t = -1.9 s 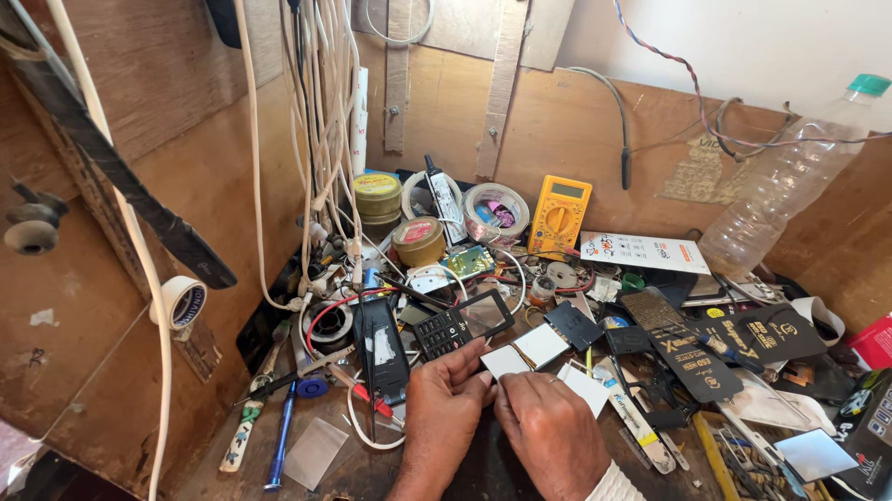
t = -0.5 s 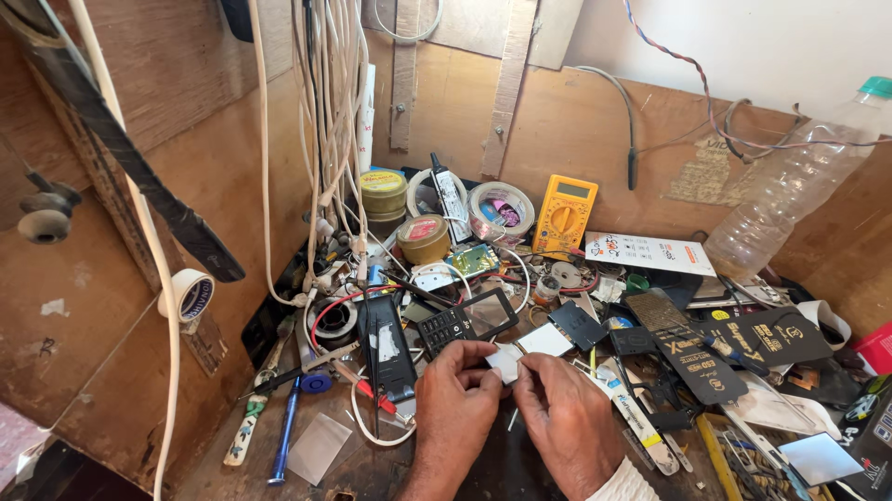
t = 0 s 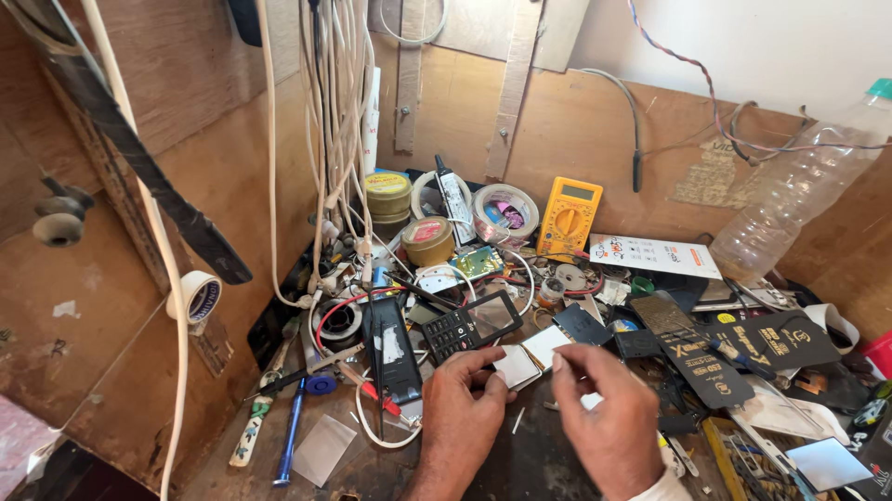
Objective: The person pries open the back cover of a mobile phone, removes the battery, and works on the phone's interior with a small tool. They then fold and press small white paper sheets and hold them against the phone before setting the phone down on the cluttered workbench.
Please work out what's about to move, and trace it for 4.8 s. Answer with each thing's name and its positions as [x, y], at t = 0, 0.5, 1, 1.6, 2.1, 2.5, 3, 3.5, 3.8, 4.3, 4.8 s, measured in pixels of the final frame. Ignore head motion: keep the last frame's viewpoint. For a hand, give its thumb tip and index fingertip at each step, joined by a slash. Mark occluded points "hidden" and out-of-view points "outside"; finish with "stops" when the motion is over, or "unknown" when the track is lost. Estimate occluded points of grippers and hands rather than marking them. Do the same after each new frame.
thin translucent white sheet: [515, 362] [519, 361] [526, 354] [525, 351] [520, 351] [525, 346] [530, 344] [534, 342] [538, 341] stops
left hand: [498, 376]/[502, 356] [500, 377]/[504, 357] [506, 376]/[502, 344] [527, 384]/[505, 340] [518, 383]/[501, 339] [517, 383]/[500, 341] [532, 379]/[506, 334] [532, 376]/[512, 335] [532, 375]/[512, 341] stops
right hand: [555, 364]/[560, 351] [528, 380]/[534, 354] [543, 365]/[550, 353] [540, 366]/[549, 355] [534, 372]/[542, 355] [535, 368]/[542, 357] [539, 366]/[549, 365] [541, 362]/[551, 366] stops

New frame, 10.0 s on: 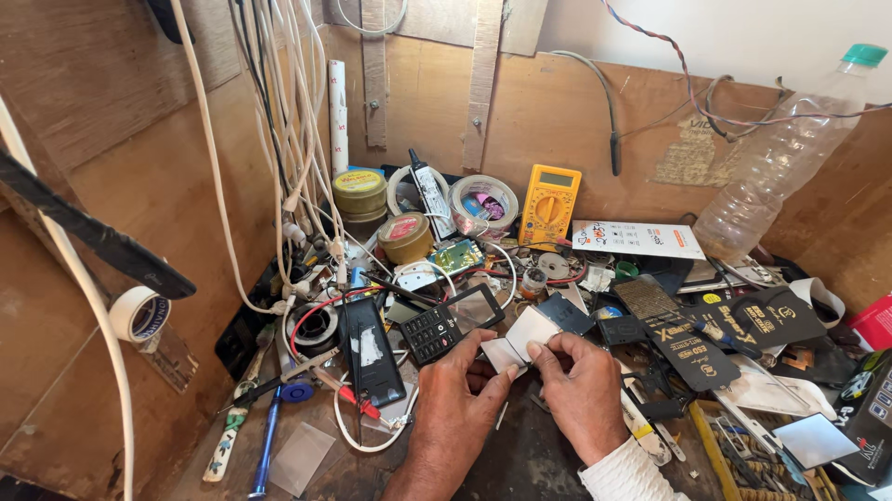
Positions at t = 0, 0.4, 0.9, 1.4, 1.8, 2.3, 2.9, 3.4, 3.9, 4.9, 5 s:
thin translucent white sheet: [531, 331] [532, 331] [532, 332] [528, 334] [521, 337] [504, 360] [505, 371] [503, 383] stops
left hand: [513, 371]/[498, 338] [514, 372]/[497, 338] [513, 374]/[498, 339] [512, 372]/[494, 338] [512, 372]/[492, 337] [504, 374]/[484, 332] [499, 377]/[475, 333] [497, 377]/[474, 342] [497, 379]/[475, 340] [497, 382]/[481, 334] [499, 379]/[482, 335]
right hand: [531, 346]/[542, 351] [531, 347]/[539, 354] [532, 346]/[539, 358] [527, 353]/[534, 361] [525, 362]/[536, 362] [522, 377]/[523, 356] [532, 378]/[531, 349] [527, 382]/[528, 361] [528, 383]/[529, 363] [522, 368]/[530, 361] [522, 368]/[531, 359]

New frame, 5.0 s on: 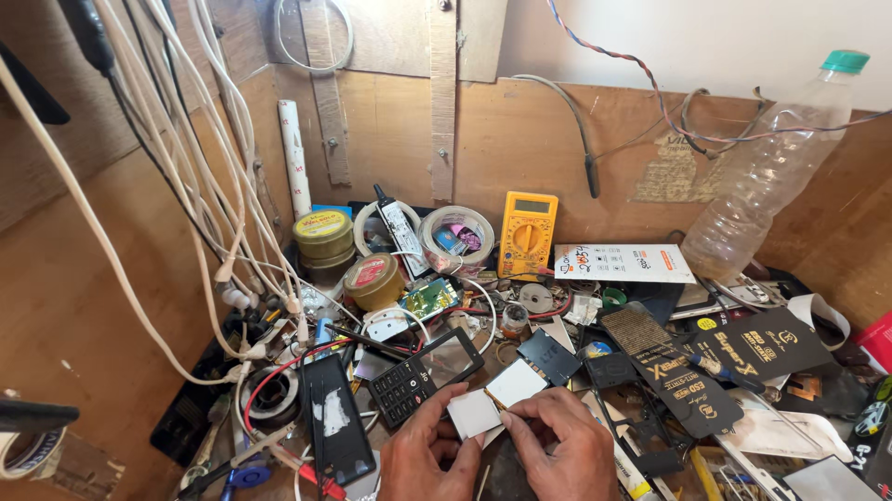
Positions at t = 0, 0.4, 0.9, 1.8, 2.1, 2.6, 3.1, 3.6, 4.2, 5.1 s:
white phone display panel: [474, 413] [472, 413] [474, 420] [473, 421] [474, 427] [463, 440] [465, 453] [465, 453] [482, 427] [479, 428]
black metal tweezers: hidden hidden hidden hidden hidden hidden hidden [504, 432] [561, 446] [528, 430]
left hand: [480, 431]/[461, 380] [480, 431]/[463, 377] [490, 439]/[460, 381] [485, 441]/[455, 379] [487, 446]/[459, 387] [491, 438]/[463, 391] [329, 474]/[315, 426] [491, 455]/[479, 417] [496, 437]/[471, 381] [491, 440]/[465, 378]
right hand: [505, 416]/[514, 405] [509, 416]/[516, 405] [510, 411]/[519, 402] [514, 413]/[521, 401] [525, 409]/[528, 401] [525, 401]/[533, 394] [476, 404]/[480, 388] [523, 421]/[502, 427] [543, 435]/[550, 426] [536, 441]/[548, 432]

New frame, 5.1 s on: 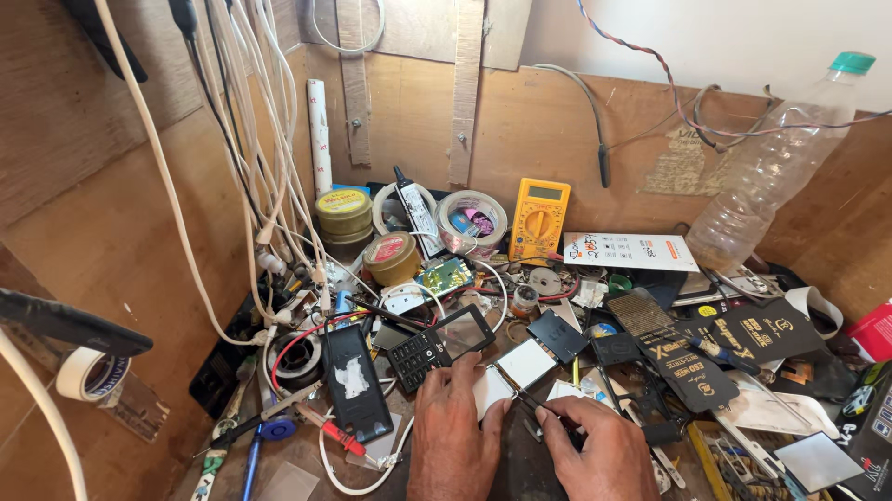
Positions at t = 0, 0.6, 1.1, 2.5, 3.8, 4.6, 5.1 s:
left hand: [499, 408]/[475, 350] [500, 407]/[475, 352] [499, 407]/[477, 354] [502, 406]/[493, 375] [504, 407]/[475, 347] stops

